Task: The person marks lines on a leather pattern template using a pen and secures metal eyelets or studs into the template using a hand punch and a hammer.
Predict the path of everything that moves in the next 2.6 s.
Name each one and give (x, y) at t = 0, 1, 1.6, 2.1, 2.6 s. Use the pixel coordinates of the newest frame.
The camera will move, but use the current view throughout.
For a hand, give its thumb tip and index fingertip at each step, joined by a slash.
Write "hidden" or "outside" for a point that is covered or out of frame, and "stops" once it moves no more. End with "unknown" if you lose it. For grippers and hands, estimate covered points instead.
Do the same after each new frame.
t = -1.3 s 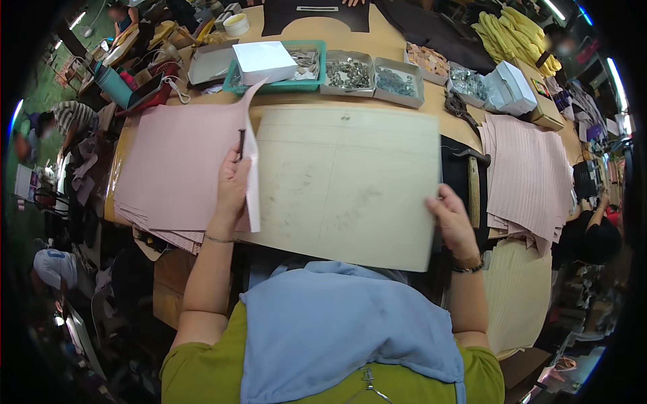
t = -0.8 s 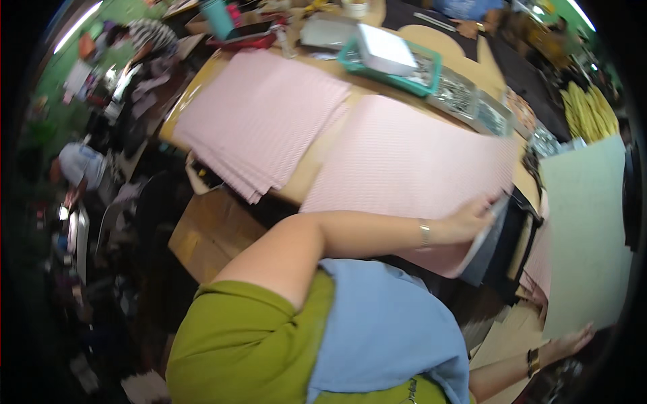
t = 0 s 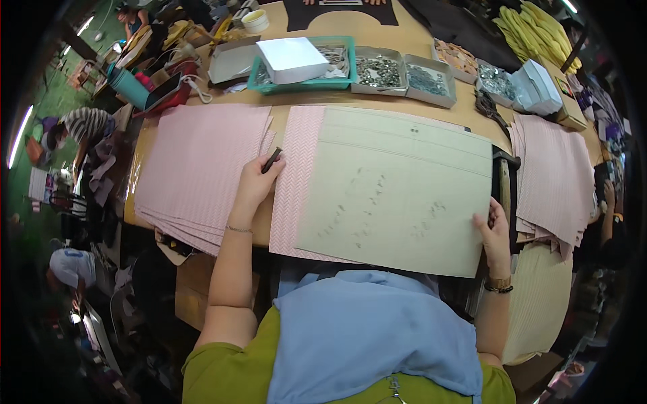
pale green pattern template: (396, 189) (377, 183) stops
small dark metal hand punch: (271, 160) (277, 150) (278, 149) (270, 147) (270, 148)
left hand: (282, 160)/(280, 161) (289, 150)/(287, 151) (291, 149)/(288, 152) (285, 149)/(281, 149) (284, 149)/(280, 149)
right hand: (477, 213)/(484, 196) (461, 201)/(475, 176) (459, 199)/(471, 175) (440, 157)/(454, 135) (440, 156)/(454, 132)

